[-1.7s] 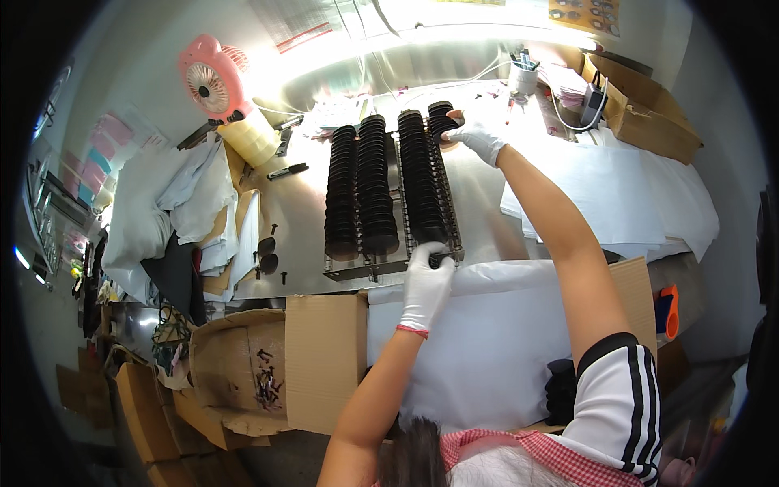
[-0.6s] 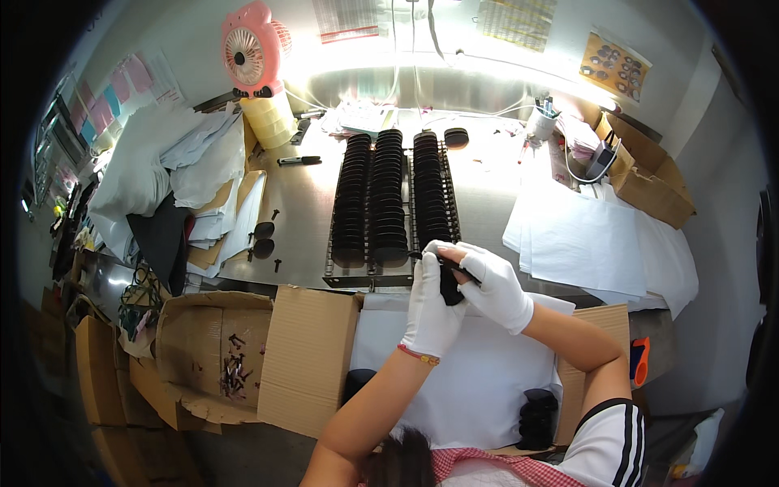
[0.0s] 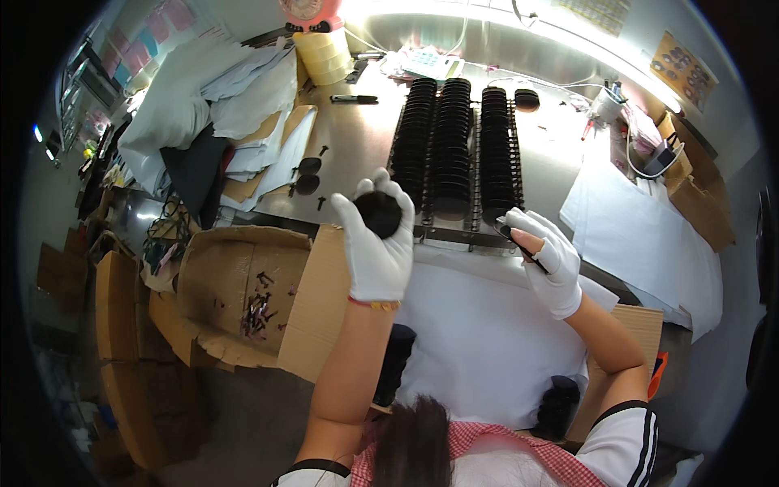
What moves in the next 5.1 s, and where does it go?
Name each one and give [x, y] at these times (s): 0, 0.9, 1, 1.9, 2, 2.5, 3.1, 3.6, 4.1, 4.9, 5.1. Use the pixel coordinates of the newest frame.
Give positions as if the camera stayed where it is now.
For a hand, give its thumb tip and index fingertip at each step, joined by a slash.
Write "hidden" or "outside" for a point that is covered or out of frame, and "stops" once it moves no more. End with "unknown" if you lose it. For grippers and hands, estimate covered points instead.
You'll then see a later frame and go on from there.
stack of dark lenses: [379, 214] [491, 283] [494, 282] [549, 290] [561, 307] [586, 358] hidden hidden hidden hidden hidden
left hand: [334, 194]/[375, 187] [491, 285]/[497, 249] [486, 289]/[497, 250] [553, 275]/[553, 249] [557, 294]/[567, 279] [579, 361]/[585, 342] [434, 239]/[427, 213] [392, 207]/[384, 189] [389, 210]/[380, 191] [407, 221]/[408, 219] [410, 222]/[413, 222]
right hand: [524, 252]/[513, 230] [518, 94]/[521, 83] [516, 97]/[511, 83] [537, 305]/[546, 262] [553, 322]/[565, 286] [590, 366]/[600, 340] [497, 242]/[500, 198] [435, 213]/[435, 176] [431, 206]/[422, 180] [438, 174]/[456, 150] [436, 176]/[438, 144]

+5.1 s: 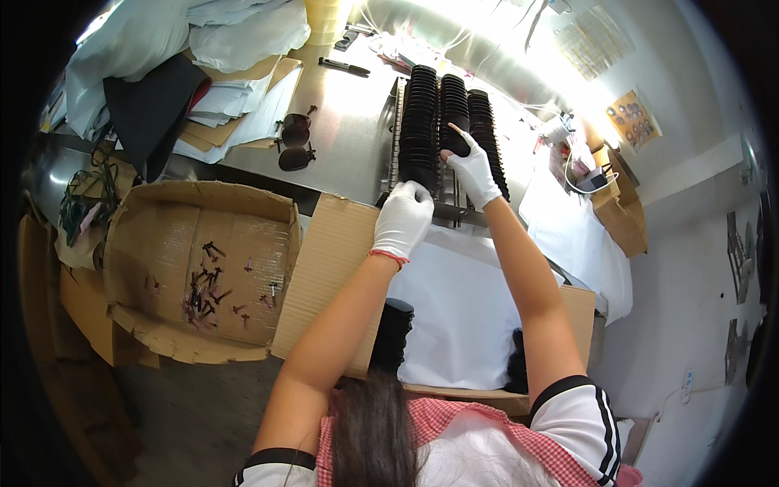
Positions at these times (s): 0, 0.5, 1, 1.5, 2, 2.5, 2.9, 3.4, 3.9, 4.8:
stack of dark lenses: [455, 139] [452, 116] [453, 222] [452, 214] [464, 193] [463, 208] [458, 206] [465, 183] [461, 223] [488, 221]
left hand: [423, 195]/[421, 196] [429, 186]/[427, 187] [466, 205]/[457, 197] [464, 220]/[459, 207] [448, 171]/[455, 166] [473, 211]/[467, 204] [469, 209]/[461, 203] [458, 158]/[456, 153] [475, 219]/[458, 187] [489, 204]/[494, 188]
right hand: [444, 156]/[449, 128] [458, 134]/[454, 112] [461, 129]/[473, 116] [438, 129]/[435, 108] [473, 189]/[460, 162] [442, 100]/[450, 87] [436, 100]/[433, 78] [475, 178]/[461, 152] [438, 75]/[442, 70] [496, 223]/[489, 191]

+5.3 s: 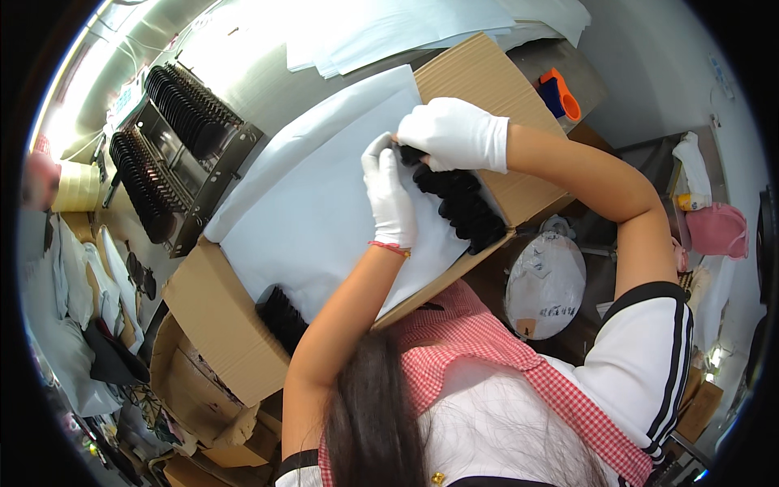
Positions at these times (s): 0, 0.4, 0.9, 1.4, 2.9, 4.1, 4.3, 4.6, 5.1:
stack of dark lenses: [411, 152] [442, 149] hidden hidden hidden hidden hidden hidden hidden
stack of dark lenses: [140, 186] [140, 186] [140, 186] [140, 186] [189, 176] [189, 185] [171, 187] [172, 190] [186, 205]
left hand: [383, 151]/[388, 134] [438, 144]/[432, 137] [156, 239]/[128, 232] [168, 221]/[170, 230] [134, 197]/[124, 195] [128, 166]/[119, 170] [135, 184]/[132, 182] [126, 205]/[136, 199] [129, 149]/[112, 119]
right hand: [423, 165]/[406, 137] [427, 128]/[412, 103] [211, 238]/[193, 229] [193, 225]/[187, 209] [165, 212]/[154, 181] [171, 205]/[155, 184] [147, 220]/[128, 173] [151, 218]/[128, 187] [175, 213]/[158, 198]

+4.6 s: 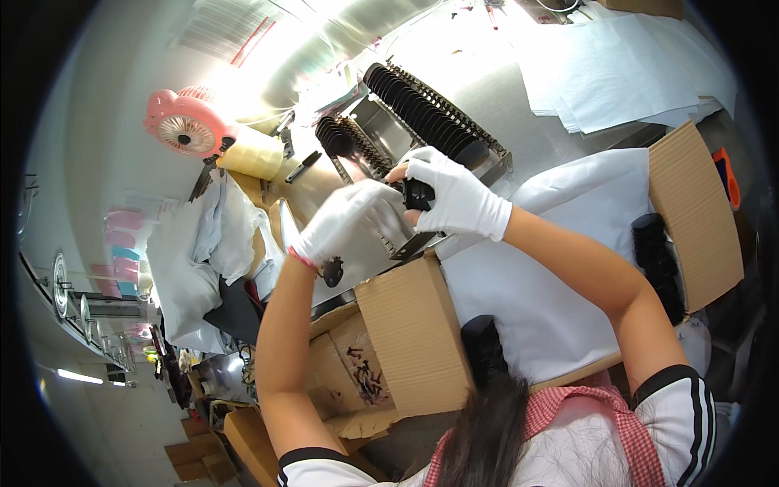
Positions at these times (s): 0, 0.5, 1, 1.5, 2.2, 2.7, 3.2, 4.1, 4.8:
stack of dark lenses: [417, 195] [423, 208] [419, 197] [433, 234] [482, 319] [477, 308] stops
stack of dark lenses: [420, 113] [420, 113] [420, 113] [420, 113] [420, 113] [420, 113] [430, 105] [439, 179] [444, 175]
left hand: [373, 193]/[381, 191] [350, 138]/[327, 103] [331, 114]/[322, 91] [419, 221]/[436, 223] [485, 338]/[488, 313] [462, 253]/[468, 228] [480, 140]/[454, 133] [462, 195]/[446, 187] [454, 105]/[438, 106]
right hand: [410, 217]/[392, 179] [427, 218]/[411, 199] [424, 210]/[402, 184] [432, 262]/[426, 197] [518, 312]/[506, 276] [509, 265]/[497, 243] [468, 233]/[458, 208] [444, 225]/[442, 146] [463, 189]/[450, 162]

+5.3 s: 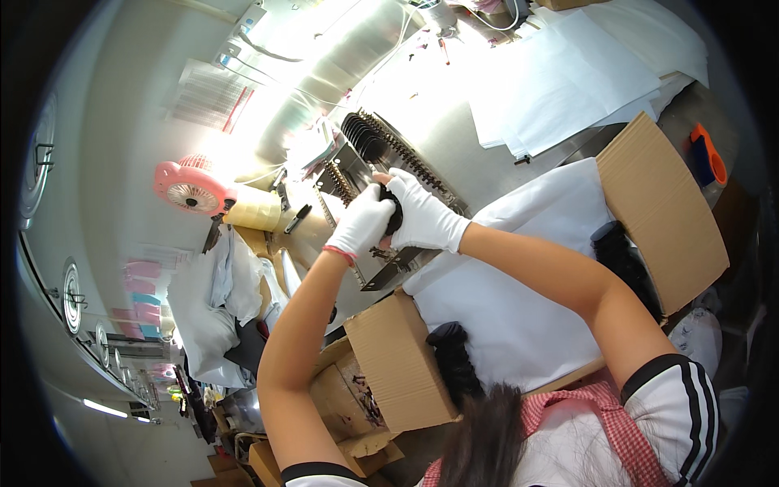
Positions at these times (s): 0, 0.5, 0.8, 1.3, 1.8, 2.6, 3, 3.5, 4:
stack of dark lenses: [389, 212] [391, 199] [393, 185] [394, 198] [394, 202] [394, 192] [394, 189] [389, 200] [388, 191]
left hand: [391, 198]/[386, 194] [378, 144]/[367, 148] [368, 154]/[359, 157] [389, 202]/[397, 202] [364, 147]/[336, 126] [345, 136]/[340, 133] [386, 186]/[382, 189] [341, 133]/[322, 112] [357, 134]/[345, 125]
right hand: [382, 243]/[378, 177] [389, 217]/[371, 184] [384, 200]/[386, 164] [389, 218]/[385, 190] [388, 223]/[389, 191] [383, 209]/[388, 180] [383, 214]/[385, 163] [386, 215]/[383, 187] [385, 205]/[388, 163]

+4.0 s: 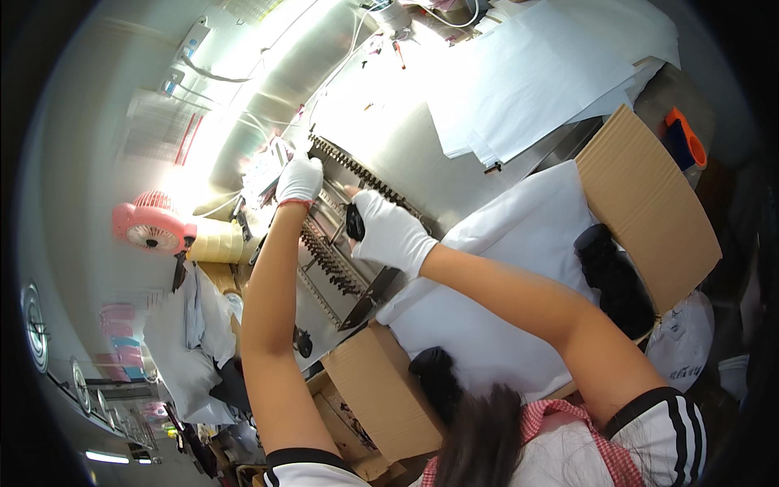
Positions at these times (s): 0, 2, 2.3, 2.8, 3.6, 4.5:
metal lens rack: [347, 231] [346, 281] [310, 310] [270, 423] [315, 463] [351, 403]
stack of dark lenses: [354, 222] [437, 369] stops
thin metal rods: hidden hidden hidden hidden [395, 441] [700, 99]
left hand: [316, 160]/[302, 150] [427, 358]/[418, 346] [382, 360]/[355, 345] [281, 430]/[230, 436] [323, 470]/[290, 461] [327, 442]/[290, 406]
right hand: [352, 239]/[351, 192] [395, 312]/[389, 294] [346, 323]/[346, 305] [291, 391]/[314, 368] [307, 420]/[314, 420] unknown

